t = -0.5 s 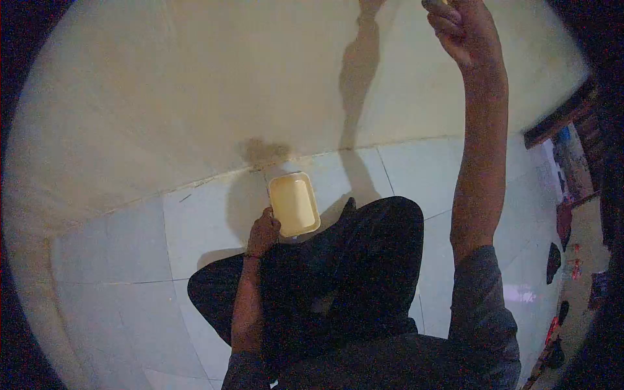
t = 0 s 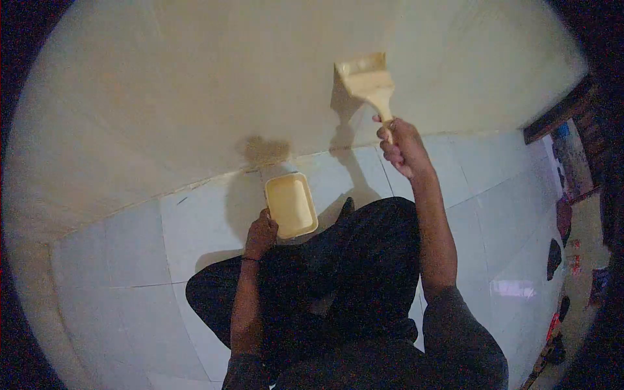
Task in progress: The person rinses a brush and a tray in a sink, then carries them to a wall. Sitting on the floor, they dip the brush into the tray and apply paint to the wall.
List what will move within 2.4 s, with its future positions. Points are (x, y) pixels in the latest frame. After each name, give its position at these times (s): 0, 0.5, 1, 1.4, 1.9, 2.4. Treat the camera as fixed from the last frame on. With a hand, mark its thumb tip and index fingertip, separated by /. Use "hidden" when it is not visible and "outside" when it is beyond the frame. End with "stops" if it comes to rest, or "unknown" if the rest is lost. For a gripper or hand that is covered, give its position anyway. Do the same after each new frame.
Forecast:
wide yellow paintbrush: (371, 86) (355, 157) (373, 134) (443, 14) (411, 41) (370, 153)
right hand: (391, 119)/(377, 119) (363, 160)/(362, 164) (385, 145)/(381, 148) (464, 45)/(442, 40) (430, 86)/(414, 82) (380, 159)/(378, 162)

